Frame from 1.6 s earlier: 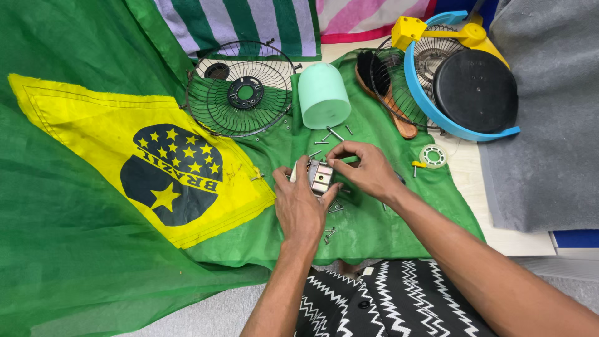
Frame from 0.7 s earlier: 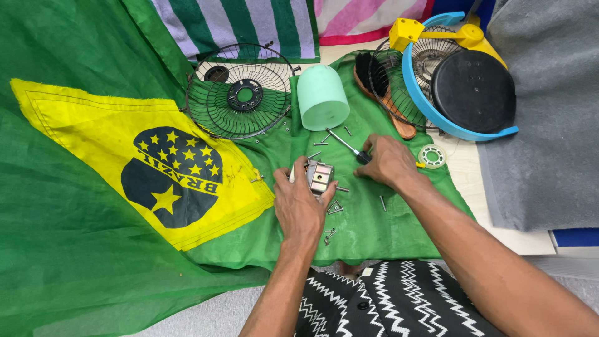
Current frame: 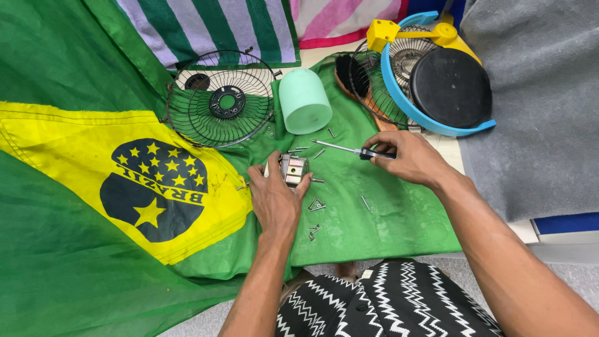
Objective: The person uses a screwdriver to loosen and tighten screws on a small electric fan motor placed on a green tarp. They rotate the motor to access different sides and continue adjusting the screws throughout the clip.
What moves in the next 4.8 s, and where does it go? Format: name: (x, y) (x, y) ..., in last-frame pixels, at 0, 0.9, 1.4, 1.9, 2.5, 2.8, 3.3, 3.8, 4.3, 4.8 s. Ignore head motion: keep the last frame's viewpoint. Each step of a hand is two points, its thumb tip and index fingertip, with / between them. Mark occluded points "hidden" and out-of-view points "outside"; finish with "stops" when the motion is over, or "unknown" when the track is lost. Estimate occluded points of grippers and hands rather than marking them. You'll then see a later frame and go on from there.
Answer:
black-handled screwdriver: (365, 154) (356, 165) (355, 163) (354, 164) (355, 162) (355, 164) (355, 167) (355, 161) stops
right hand: (376, 163)/(367, 148) (366, 174)/(357, 160) (365, 176)/(355, 156) (364, 173)/(357, 160) (365, 173)/(358, 157) (365, 172)/(359, 160) (367, 180)/(360, 161) (372, 166)/(364, 159) (375, 172)/(370, 159) (378, 168)/(376, 156)

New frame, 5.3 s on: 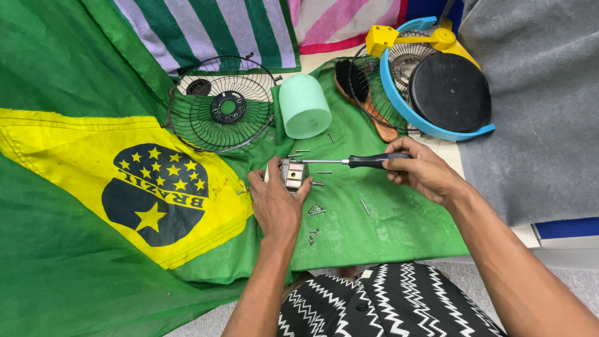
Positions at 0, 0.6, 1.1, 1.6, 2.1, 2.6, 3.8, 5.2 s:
right hand: (385, 162)/(386, 155) (390, 152)/(392, 163) (393, 146)/(392, 158) (393, 144)/(392, 159) (391, 145)/(389, 150) (392, 137)/(391, 158) (389, 148)/(392, 165) (389, 143)/(395, 165)

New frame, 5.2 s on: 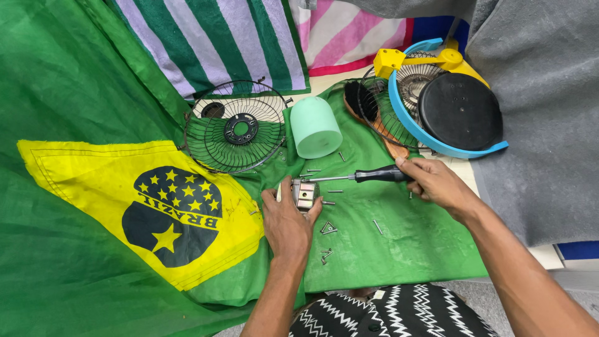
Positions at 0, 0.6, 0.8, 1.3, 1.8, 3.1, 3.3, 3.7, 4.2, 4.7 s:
right hand: (399, 161)/(406, 183) (405, 166)/(400, 176) (401, 169)/(399, 175) (398, 171)/(398, 171) (400, 164)/(401, 181) (402, 164)/(399, 166) (400, 158)/(401, 175) (401, 169)/(398, 171) (404, 162)/(403, 172) (398, 161)/(401, 181)

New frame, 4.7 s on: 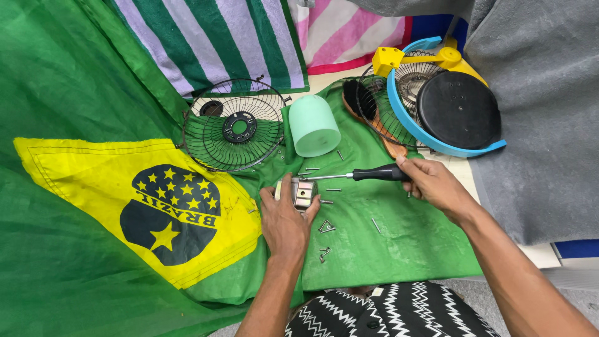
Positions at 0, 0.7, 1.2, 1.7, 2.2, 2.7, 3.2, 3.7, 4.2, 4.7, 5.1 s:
right hand: (397, 159)/(400, 179) (398, 165)/(399, 184) (401, 163)/(398, 162) (401, 168)/(392, 171) (399, 155)/(397, 178) (402, 160)/(396, 168) (401, 161)/(393, 164) (402, 153)/(396, 161) (398, 156)/(401, 176) (398, 164)/(394, 165) (399, 163)/(393, 166)

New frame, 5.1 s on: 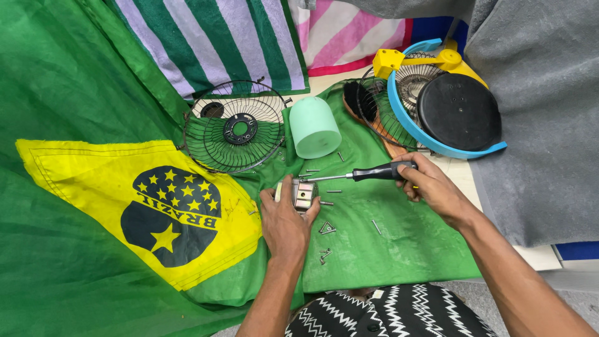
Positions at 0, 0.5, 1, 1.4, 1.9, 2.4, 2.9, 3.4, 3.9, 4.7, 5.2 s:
right hand: (399, 165)/(393, 167) (398, 156)/(395, 167) (398, 160)/(395, 173) (400, 165)/(396, 172) (395, 158)/(392, 155) (395, 161)/(402, 184) (398, 165)/(393, 164) (396, 157)/(391, 162) (392, 151)/(388, 169) (397, 149)/(387, 152) (394, 158)/(388, 155)

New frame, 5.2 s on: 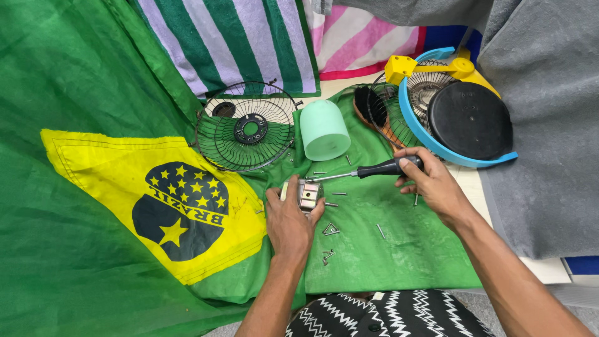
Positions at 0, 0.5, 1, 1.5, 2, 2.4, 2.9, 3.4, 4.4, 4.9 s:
right hand: (404, 163)/(398, 159) (410, 152)/(398, 149) (403, 165)/(402, 154) (401, 158)/(402, 160) (406, 155)/(401, 164) (406, 155)/(402, 165) (407, 159)/(400, 162) (402, 161)/(400, 157) (408, 162)/(400, 169) (401, 161)/(401, 153)

